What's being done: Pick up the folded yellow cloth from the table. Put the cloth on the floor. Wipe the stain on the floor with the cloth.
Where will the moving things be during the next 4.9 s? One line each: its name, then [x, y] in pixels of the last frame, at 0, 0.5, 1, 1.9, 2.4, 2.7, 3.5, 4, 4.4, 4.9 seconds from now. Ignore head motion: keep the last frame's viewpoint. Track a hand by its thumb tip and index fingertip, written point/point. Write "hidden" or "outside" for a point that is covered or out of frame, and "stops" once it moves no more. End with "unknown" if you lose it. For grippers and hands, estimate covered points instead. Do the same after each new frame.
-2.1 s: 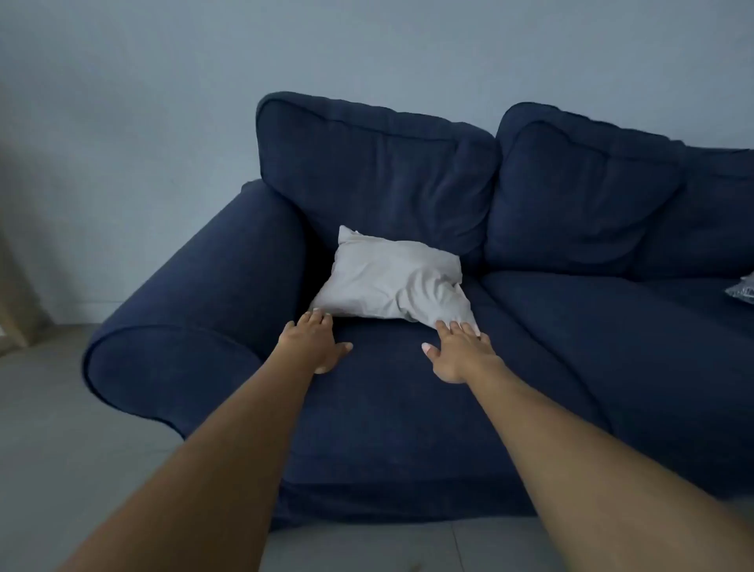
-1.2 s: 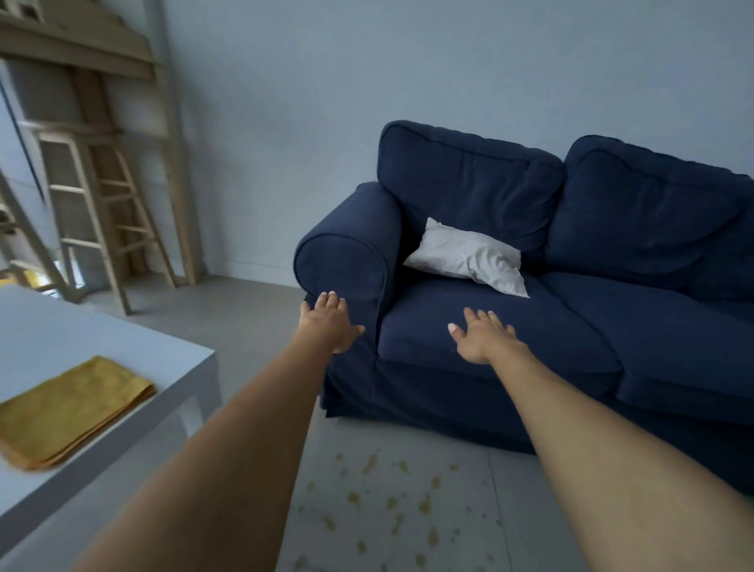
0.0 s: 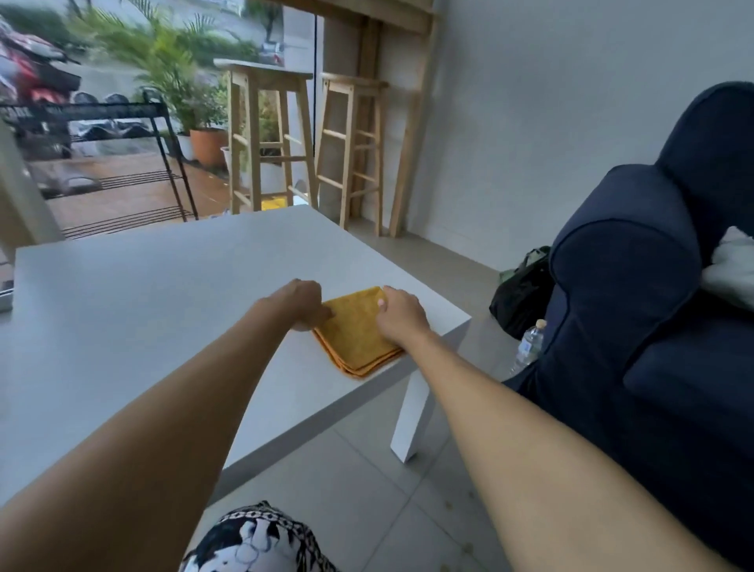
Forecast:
folded yellow cloth: [358, 330] [372, 339] [536, 395] [639, 502] [576, 530] [573, 511] [574, 511] [550, 473] [575, 519] [504, 486]
left hand: [330, 306]/[313, 304] [326, 316]/[324, 303] [478, 358]/[479, 343] [594, 462]/[594, 458] [549, 488]/[545, 481] [546, 473]/[551, 471] [491, 445]/[488, 428] [473, 445]/[471, 426] [460, 454]/[458, 433] [449, 465]/[449, 444]
right hand: [382, 301]/[385, 295] [396, 310]/[406, 313] [573, 389]/[596, 387] [685, 507]/[690, 518] [618, 532]/[621, 542] [611, 513]/[615, 523] [557, 505]/[563, 481] [526, 463]/[546, 449] [550, 511]/[564, 488] [479, 478]/[495, 458]

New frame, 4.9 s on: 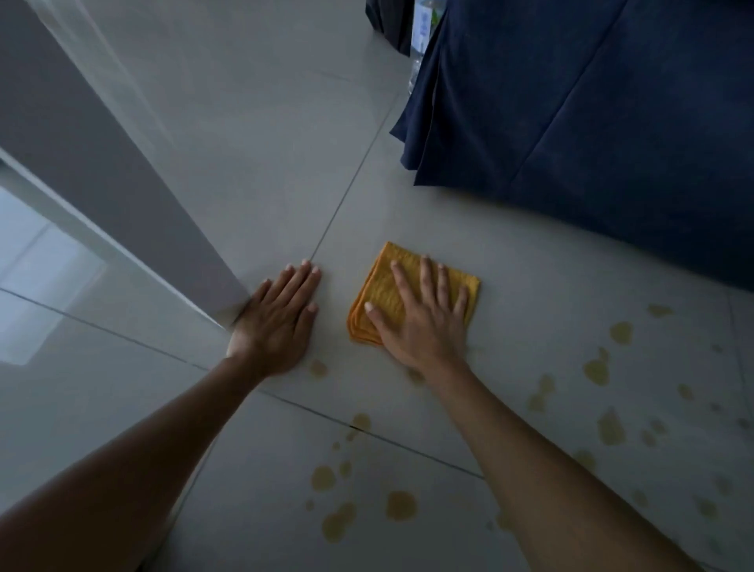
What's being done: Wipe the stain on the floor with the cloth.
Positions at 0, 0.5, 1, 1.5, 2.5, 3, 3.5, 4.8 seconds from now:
folded yellow cloth: [413, 301] [468, 326] [389, 383] [365, 374] [622, 571] outside [599, 436] [649, 337]
left hand: [312, 303]/[314, 266] [289, 336]/[295, 298] [289, 341]/[292, 301] [280, 376]/[285, 331] [409, 374]/[406, 332] stops
right hand: [370, 305]/[397, 261] [420, 323]/[457, 284] [344, 397]/[364, 337] [310, 385]/[335, 327] [565, 555]/[589, 493] [547, 566]/[568, 498] [547, 429]/[573, 382] [601, 327]/[629, 301]

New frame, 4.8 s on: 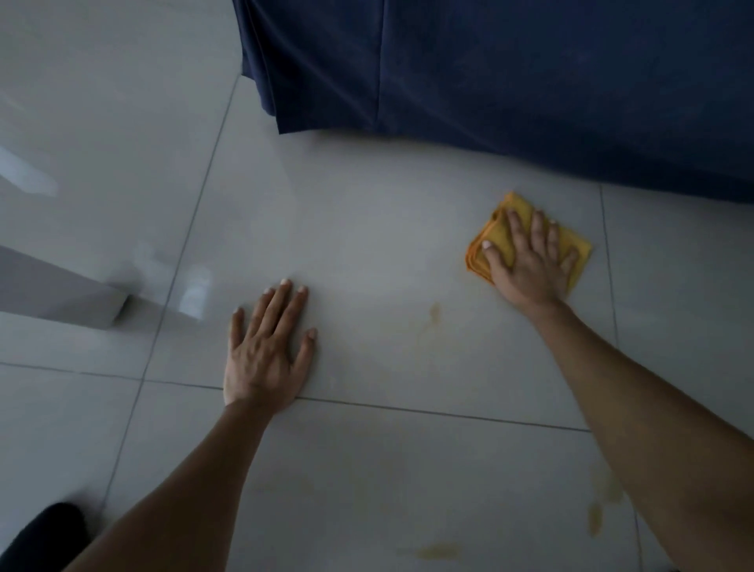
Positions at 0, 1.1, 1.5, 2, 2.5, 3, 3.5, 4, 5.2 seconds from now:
folded yellow cloth: [529, 246] [442, 197] [350, 172] [280, 189] [441, 202] [588, 233] [559, 284] [375, 217] [549, 289]
left hand: [309, 332]/[299, 289] [282, 316]/[265, 268] [283, 314]/[266, 267] [280, 315]/[264, 267] [281, 317]/[264, 268] [282, 316]/[266, 267] [282, 360]/[263, 310] stops
right hand: [487, 246]/[512, 215] [400, 193]/[433, 159] [304, 171]/[333, 131] [238, 201]/[244, 155] [403, 207]/[419, 167] [550, 229]/[574, 198] [517, 274]/[546, 244] [330, 219]/[355, 178] [509, 288]/[531, 251]

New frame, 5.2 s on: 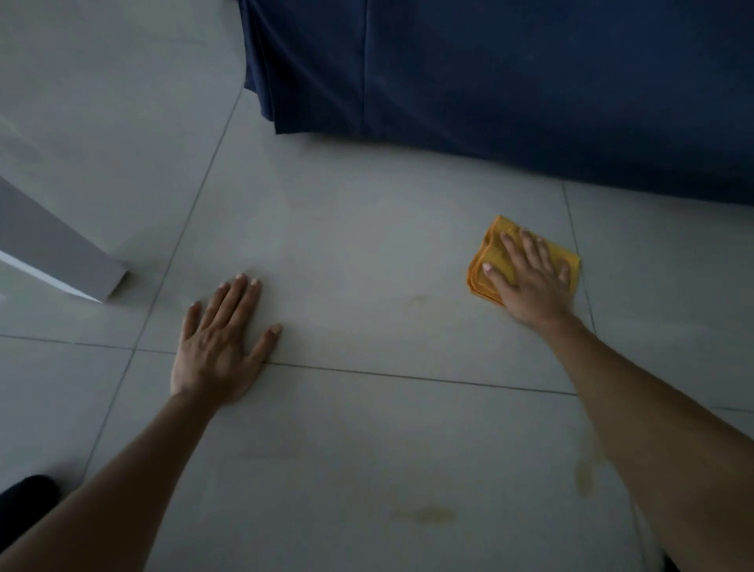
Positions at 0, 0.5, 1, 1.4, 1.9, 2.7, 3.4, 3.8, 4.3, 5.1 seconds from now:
folded yellow cloth: [524, 268] [564, 323] [421, 279] [302, 242] [268, 264] [546, 308] [523, 357] [394, 318] [271, 292] [401, 347]
left hand: [274, 327]/[254, 281] [259, 352]/[242, 307] [241, 383]/[225, 333] [241, 381]/[225, 331] [240, 380]/[225, 329] [242, 384]/[226, 331] [199, 447]/[183, 388] stops
right hand: [487, 268]/[505, 236] [523, 311]/[550, 284] [379, 277]/[408, 242] [254, 247]/[281, 208] [224, 279]/[233, 233] [507, 308]/[527, 272] [480, 348]/[508, 313] [348, 317]/[379, 277] [219, 304]/[248, 256] [357, 359]/[375, 306]

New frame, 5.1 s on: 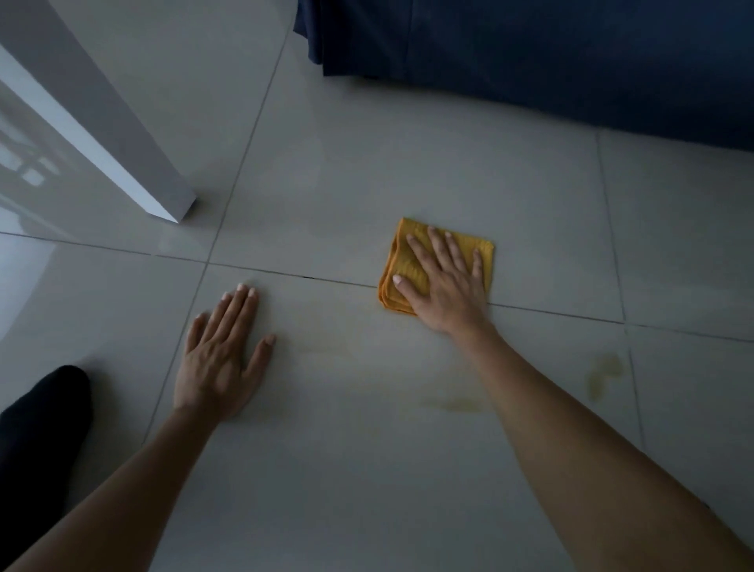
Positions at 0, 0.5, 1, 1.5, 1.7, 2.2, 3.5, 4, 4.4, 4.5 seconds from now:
folded yellow cloth: [437, 270] [585, 288] [634, 357] [480, 328] [410, 298] [292, 261] [611, 372] [564, 428] [461, 373] [433, 354]
left hand: [268, 336]/[250, 291] [268, 338]/[251, 291] [295, 408]/[270, 363] [292, 421]/[263, 371] [293, 422]/[263, 371] [293, 419]/[263, 370] [294, 423]/[259, 368] [267, 462]/[233, 404] stops
right hand: [398, 278]/[414, 235] [547, 288]/[567, 252] [592, 342]/[616, 314] [437, 324]/[466, 286] [366, 299]/[394, 260] [247, 273]/[265, 228] [572, 361]/[596, 330] [514, 418]/[546, 378] [414, 371]/[446, 329] [387, 354]/[418, 312]

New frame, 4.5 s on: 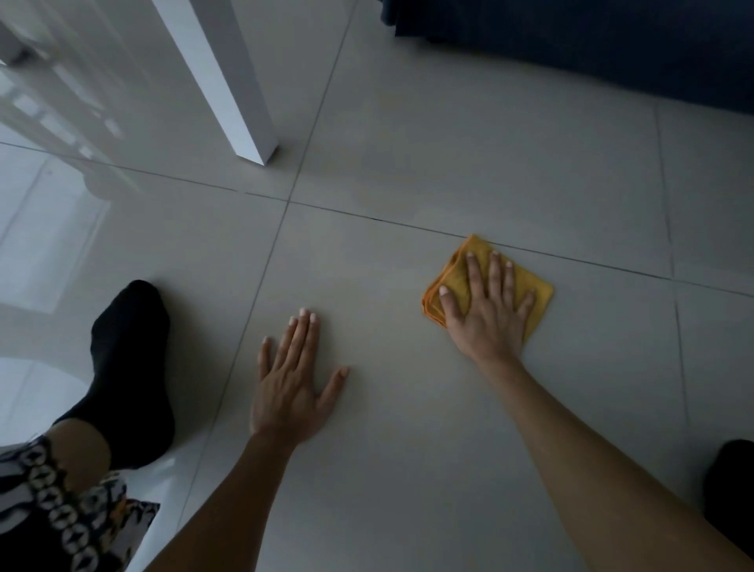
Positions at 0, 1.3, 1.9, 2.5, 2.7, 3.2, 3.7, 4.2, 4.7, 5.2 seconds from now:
folded yellow cloth: [488, 292] [547, 328] [635, 398] [533, 360] [470, 323] [360, 343] [489, 377] [606, 450] [481, 418] [351, 425]
left hand: [341, 367]/[309, 320] [341, 368]/[309, 316] [332, 398]/[299, 351] [318, 412]/[287, 360] [317, 410]/[286, 360] [316, 411]/[289, 360] [320, 412]/[289, 358] [304, 449]/[280, 394] [299, 443]/[280, 392] [286, 440]/[283, 391]
right hand: [446, 289]/[474, 256] [507, 335]/[526, 292] [591, 384]/[619, 353] [487, 353]/[517, 317] [426, 325]/[453, 286] [321, 364]/[324, 314] [449, 387]/[464, 338] [560, 438]/[588, 402] [431, 417]/[462, 374] [307, 448]/[313, 390]

